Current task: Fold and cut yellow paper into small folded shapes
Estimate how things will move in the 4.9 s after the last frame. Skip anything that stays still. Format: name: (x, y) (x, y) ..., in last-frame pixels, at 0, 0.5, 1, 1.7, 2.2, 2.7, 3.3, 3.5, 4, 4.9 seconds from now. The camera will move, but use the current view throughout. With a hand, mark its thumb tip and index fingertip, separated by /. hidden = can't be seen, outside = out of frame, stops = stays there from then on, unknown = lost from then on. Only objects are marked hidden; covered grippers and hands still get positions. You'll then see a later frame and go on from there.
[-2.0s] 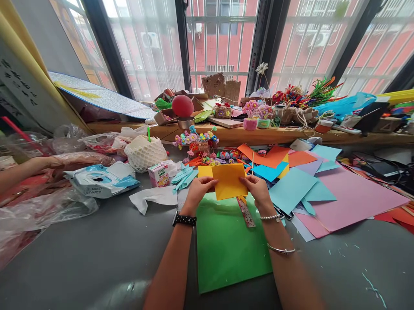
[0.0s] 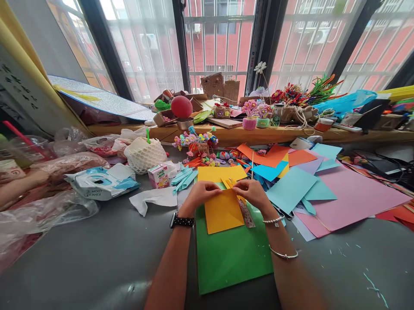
folded yellow paper: (224, 211) (224, 213) (224, 210) (229, 200) (228, 209) (225, 207) (221, 203) (224, 203) (223, 206) (221, 203)
left hand: (222, 191)/(221, 195) (222, 191)/(223, 195) (219, 190)/(219, 195) (213, 185)/(213, 188) (220, 190)/(219, 194) (210, 185)/(210, 189) (217, 185)/(217, 191) (216, 186)/(216, 191) (219, 187)/(220, 191) (216, 185)/(215, 189)
right hand: (234, 189)/(233, 191) (227, 189)/(226, 193) (229, 186)/(228, 190) (236, 180)/(236, 184) (229, 190)/(228, 193) (228, 189)/(227, 192) (231, 185)/(229, 188) (236, 181)/(234, 185) (226, 187)/(225, 190) (233, 184)/(232, 187)

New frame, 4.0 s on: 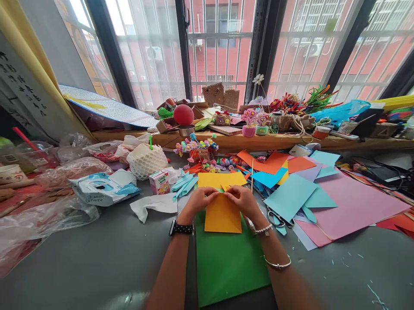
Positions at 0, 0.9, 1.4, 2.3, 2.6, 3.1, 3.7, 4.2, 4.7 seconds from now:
left hand: (219, 193)/(220, 197) (216, 192)/(215, 195) (218, 195)/(219, 199) (217, 192)/(217, 196) (206, 184)/(207, 186) (214, 191)/(214, 194) (209, 185)/(210, 187) (216, 191)/(216, 195) (218, 192)/(219, 197)
right hand: (226, 193)/(225, 196) (233, 191)/(232, 194) (230, 190)/(228, 193) (226, 193)/(224, 195) (230, 191)/(228, 193) (238, 187)/(236, 190) (230, 191)/(228, 193) (233, 191)/(231, 194) (227, 194)/(225, 197)

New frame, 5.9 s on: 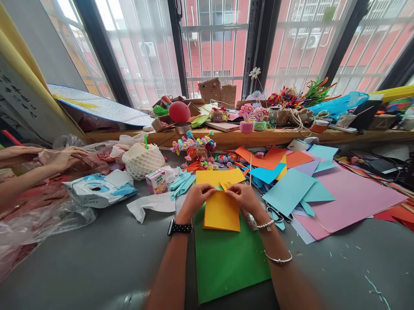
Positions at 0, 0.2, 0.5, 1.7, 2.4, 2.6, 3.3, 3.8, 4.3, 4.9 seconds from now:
folded yellow paper: (222, 211) (226, 209) (230, 184) (221, 182) (220, 183) (222, 182) (230, 180) (226, 179) (236, 181) (238, 182)
left hand: (217, 190)/(217, 194) (212, 187)/(212, 191) (205, 178)/(206, 181) (217, 182)/(218, 172) (219, 184)/(223, 174) (222, 185)/(226, 177) (217, 184)/(217, 180) (218, 180)/(212, 169) (235, 180)/(237, 179) (238, 180)/(240, 177)
right hand: (227, 192)/(226, 194) (230, 189)/(230, 192) (244, 176)/(242, 179) (229, 181)/(226, 175) (220, 193)/(221, 174) (221, 195)/(220, 176) (243, 176)/(252, 164) (245, 175)/(243, 174) (241, 178)/(240, 177) (242, 178)/(239, 178)

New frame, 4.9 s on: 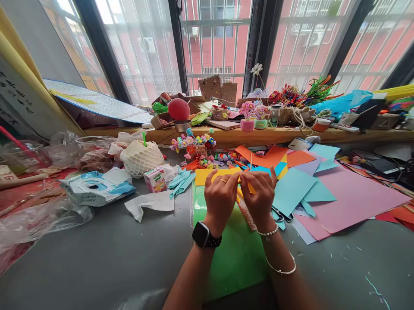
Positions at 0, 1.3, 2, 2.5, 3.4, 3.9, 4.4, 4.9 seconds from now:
folded yellow paper: (239, 182) (237, 180) (242, 178) (243, 180) (227, 200) (225, 210) stops
left hand: (238, 180)/(240, 177) (235, 178)/(236, 180) (241, 177)/(240, 181) (240, 177)/(240, 183) (223, 183)/(223, 184) (221, 195)/(219, 199) (221, 193)/(218, 197) (223, 201)/(214, 205)
right hand: (243, 177)/(240, 177) (241, 178)/(238, 178) (245, 177)/(241, 177) (245, 177)/(241, 178) (244, 180)/(245, 177) (239, 185)/(242, 185) stops

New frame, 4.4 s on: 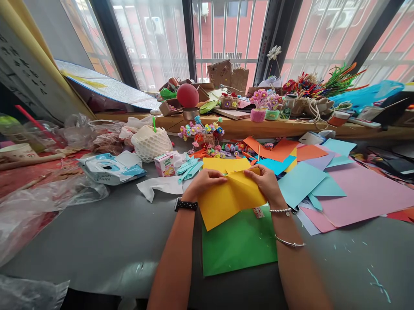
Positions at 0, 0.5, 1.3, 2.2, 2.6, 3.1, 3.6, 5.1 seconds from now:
left hand: (228, 181)/(225, 185) (230, 188)/(221, 191) (232, 182)/(223, 189) (232, 185)/(218, 190) (231, 183)/(218, 188) (232, 183)/(217, 187) (232, 185)/(219, 189) (228, 186)/(226, 187)

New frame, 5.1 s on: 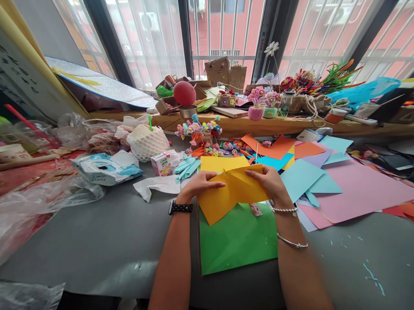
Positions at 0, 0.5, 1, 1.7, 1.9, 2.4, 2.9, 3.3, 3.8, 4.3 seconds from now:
folded yellow paper: (232, 189) (234, 171) (232, 171) (231, 172) (231, 172) (223, 163) (223, 164) (229, 172) (234, 180) (232, 195)
left hand: (225, 185)/(224, 186) (221, 170)/(219, 165) (218, 168)/(214, 166) (216, 168)/(214, 164) (216, 168)/(214, 164) (207, 163)/(205, 161) (209, 170)/(209, 167) (217, 176)/(219, 178) (200, 155)/(208, 157) (230, 180)/(231, 178)
right hand: (247, 171)/(248, 169) (255, 163)/(256, 162) (252, 165)/(253, 164) (251, 165)/(251, 165) (251, 165)/(252, 164) (260, 159)/(264, 152) (237, 172)/(238, 167) (247, 165)/(243, 166) (250, 165)/(247, 166) (237, 175)/(235, 177)

